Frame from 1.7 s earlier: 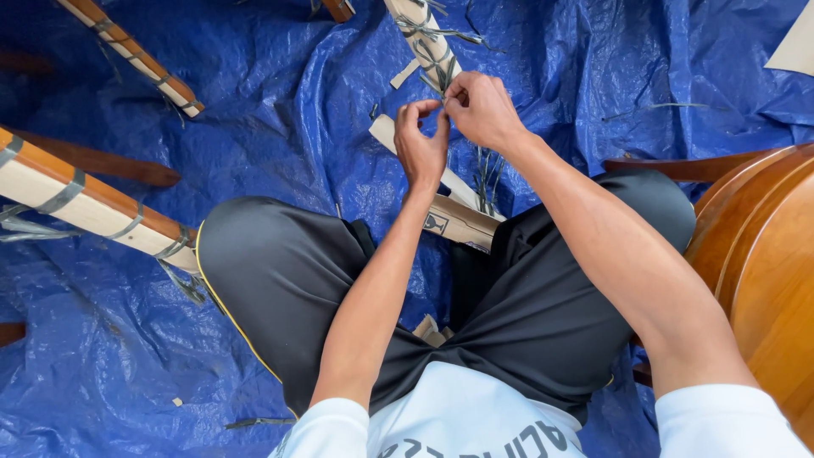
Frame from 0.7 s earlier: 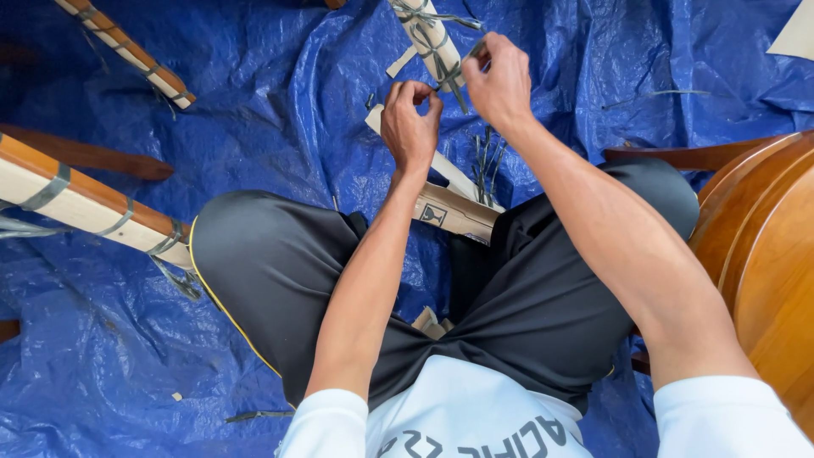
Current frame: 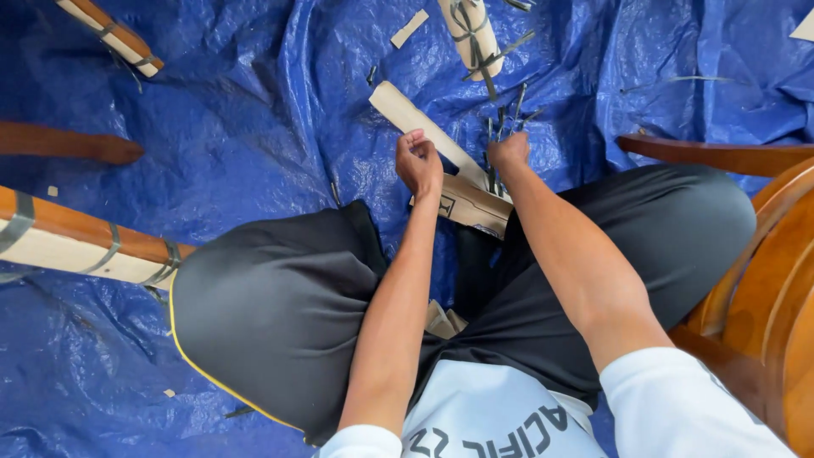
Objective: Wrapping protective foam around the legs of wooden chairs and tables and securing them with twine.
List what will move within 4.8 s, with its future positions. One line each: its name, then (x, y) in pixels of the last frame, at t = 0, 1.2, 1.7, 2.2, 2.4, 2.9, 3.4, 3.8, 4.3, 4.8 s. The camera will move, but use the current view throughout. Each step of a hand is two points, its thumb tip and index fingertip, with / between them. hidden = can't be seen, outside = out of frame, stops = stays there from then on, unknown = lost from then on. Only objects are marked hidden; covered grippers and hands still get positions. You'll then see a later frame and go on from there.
grey twine piece: (515, 117) hidden outside outside outside outside outside outside outside outside
left hand: (424, 142)/(421, 132) outside outside outside outside outside outside outside outside outside

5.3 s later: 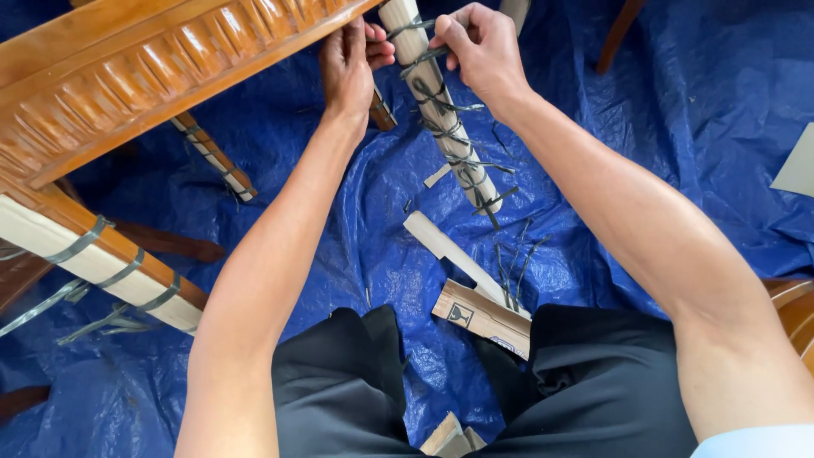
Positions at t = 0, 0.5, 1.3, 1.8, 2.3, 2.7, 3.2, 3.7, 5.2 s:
grey twine piece: (407, 27) (402, 25) (406, 19) (397, 23) (403, 29) (408, 34) (409, 34) (405, 45) (400, 39)
left hand: (351, 15)/(370, 35) (349, 18)/(367, 38) (377, 39)/(386, 53) (401, 36)/(399, 43) (399, 34)/(399, 22) (393, 47)/(392, 38) (407, 46)/(400, 42) (400, 45)/(396, 35) (402, 55)/(392, 51)
right hand: (436, 19)/(442, 37) (420, 20)/(417, 25) (413, 25)/(421, 20) (404, 38)/(409, 31) (402, 43)/(402, 36) (409, 31)/(417, 38) (409, 30)/(419, 32) (412, 52)/(405, 33) (401, 33)/(408, 33)

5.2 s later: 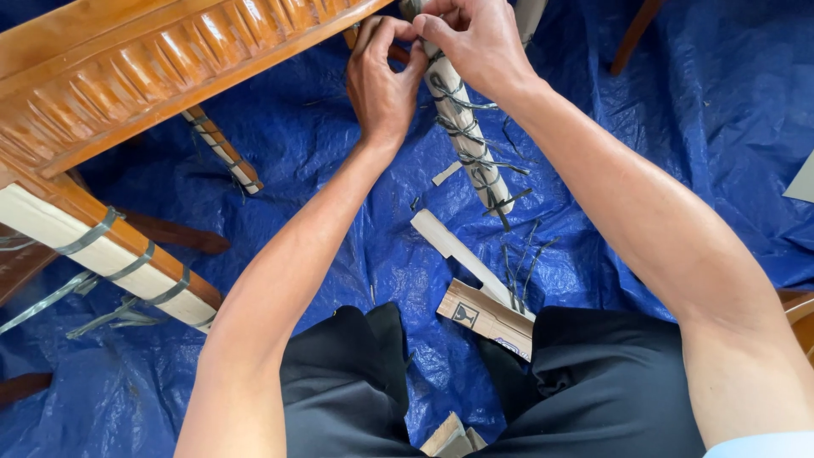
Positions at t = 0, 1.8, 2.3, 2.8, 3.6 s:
carved wooden table with wrapped legs: (153, 70) (136, 261) (165, 257) (188, 254) (128, 194)
bunch of cardboard pieces: (486, 310) (486, 310) (504, 284) (530, 311) hidden
left hand: (418, 43)/(409, 39) (88, 273)/(88, 268) unknown
right hand: (418, 19)/(426, 20) (556, 125)/(587, 125) (457, 291)/(494, 267) (506, 312)/(517, 308) (507, 204)/(506, 186)

